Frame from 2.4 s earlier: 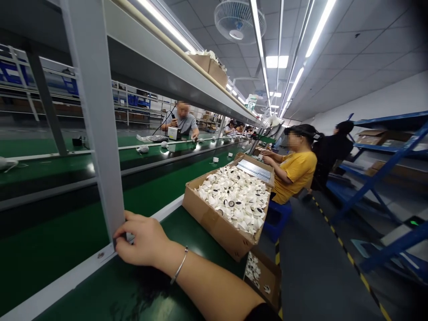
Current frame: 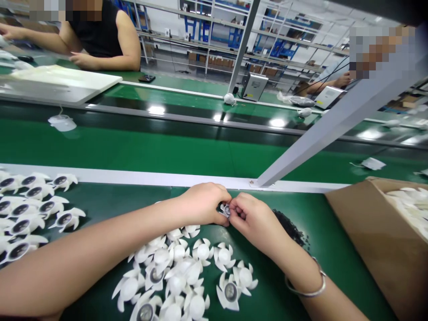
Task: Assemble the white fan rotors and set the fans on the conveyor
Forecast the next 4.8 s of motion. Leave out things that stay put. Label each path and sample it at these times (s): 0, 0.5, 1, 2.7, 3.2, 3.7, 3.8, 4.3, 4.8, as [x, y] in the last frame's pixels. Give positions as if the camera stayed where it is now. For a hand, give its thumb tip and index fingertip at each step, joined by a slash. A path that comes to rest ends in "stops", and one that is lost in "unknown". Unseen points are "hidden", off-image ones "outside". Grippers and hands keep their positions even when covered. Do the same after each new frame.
round white fan housing with wire: [373, 164] [373, 164] [373, 164] hidden hidden [313, 162] [308, 159] [309, 157] [290, 169]
right hand: [233, 212]/[232, 215] [235, 221]/[233, 227] [297, 176]/[294, 178] unknown

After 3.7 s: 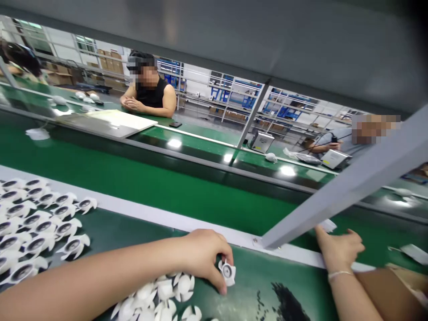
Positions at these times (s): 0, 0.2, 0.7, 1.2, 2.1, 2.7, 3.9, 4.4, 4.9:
round white fan housing with wire: [327, 226] [323, 223] [324, 223] [304, 231] [216, 262] [218, 271] [140, 189] stops
white fan rotor: hidden hidden hidden hidden hidden hidden [213, 240] [214, 256] [218, 267]
left hand: [227, 304]/[231, 269] [228, 304]/[231, 269] [227, 306]/[231, 270] [232, 276]/[234, 251] [233, 247]/[227, 246] [231, 265]/[227, 245] [209, 243]/[215, 245] [212, 274]/[217, 270] [214, 286]/[228, 255]
right hand: [310, 218]/[350, 229] [308, 215]/[345, 227] [305, 219]/[321, 216] unknown

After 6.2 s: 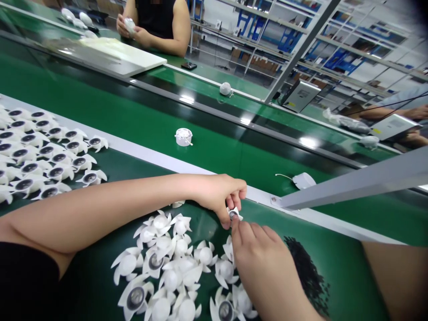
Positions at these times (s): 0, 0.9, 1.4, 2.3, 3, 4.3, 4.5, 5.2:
round white fan housing with wire: [304, 182] [280, 173] [270, 169] [266, 198] [242, 207] [249, 155] stops
left hand: [224, 232]/[242, 202] [224, 232]/[242, 207] [237, 221]/[243, 208] [240, 208]/[244, 202] [241, 204]/[239, 196] [232, 215]/[239, 220] [229, 218]/[235, 222] [235, 228]/[242, 218]
right hand: [249, 238]/[235, 220] [273, 173]/[273, 173] [264, 171]/[274, 161] [269, 209]/[269, 201] [245, 220]/[237, 218] [284, 241]/[277, 251] [278, 239]/[273, 245] [252, 229]/[250, 233]

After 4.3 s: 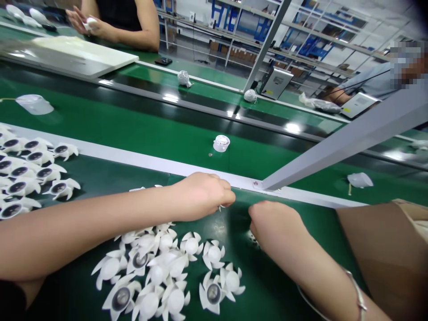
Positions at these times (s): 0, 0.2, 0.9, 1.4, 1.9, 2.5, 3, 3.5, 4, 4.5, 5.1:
white fan rotor: [221, 207] [218, 208] [224, 211] [222, 211] [227, 210] [227, 208] [226, 199] hidden hidden hidden hidden
round white fan housing with wire: [360, 180] [360, 180] [360, 180] [360, 180] [360, 180] [404, 165] hidden [238, 196] [241, 193] [278, 196] [297, 148]
left hand: [214, 204]/[221, 207] [212, 207]/[218, 210] [217, 216]/[223, 205] [216, 212]/[219, 205] [216, 212]/[221, 205] [219, 212]/[221, 204] [223, 210]/[223, 193] [233, 199]/[225, 188] [227, 186]/[220, 179] [217, 191]/[220, 175] [159, 203]/[164, 187]
right hand: [265, 221]/[260, 230] [260, 220]/[256, 226] [234, 213]/[232, 218] [232, 212]/[230, 215] [262, 231]/[251, 226] [310, 176]/[304, 166] [404, 173]/[401, 152] [229, 211]/[226, 207] [220, 207]/[221, 195] [237, 195]/[231, 183] [255, 206]/[252, 214]

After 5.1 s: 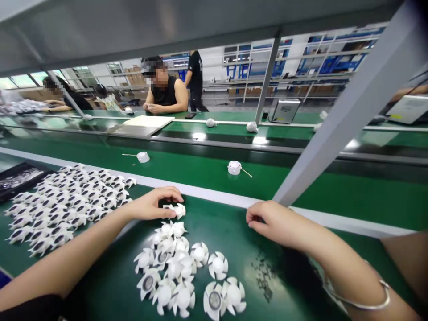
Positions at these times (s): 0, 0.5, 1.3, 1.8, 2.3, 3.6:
white fan rotor: [177, 210] [215, 209] [214, 210] [213, 207] [214, 211] [210, 220]
left hand: [176, 214]/[181, 204] [213, 217]/[218, 208] [209, 212]/[216, 208] [210, 201]/[208, 205] [211, 220]/[219, 205] [208, 223]/[215, 214]
right hand: [255, 224]/[252, 231] [271, 242]/[270, 254] [246, 236]/[245, 225] [254, 241]/[258, 231] [264, 240]/[260, 245] [218, 220]/[217, 221]

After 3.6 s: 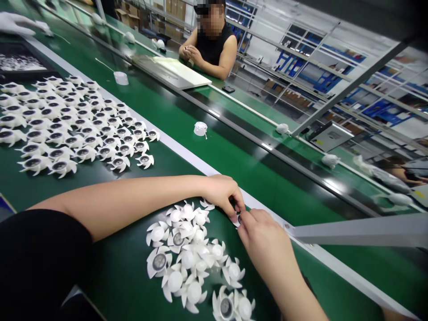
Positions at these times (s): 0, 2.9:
white fan rotor: [237, 219] [246, 218]
left hand: [236, 222]/[244, 215] [238, 222]/[250, 221]

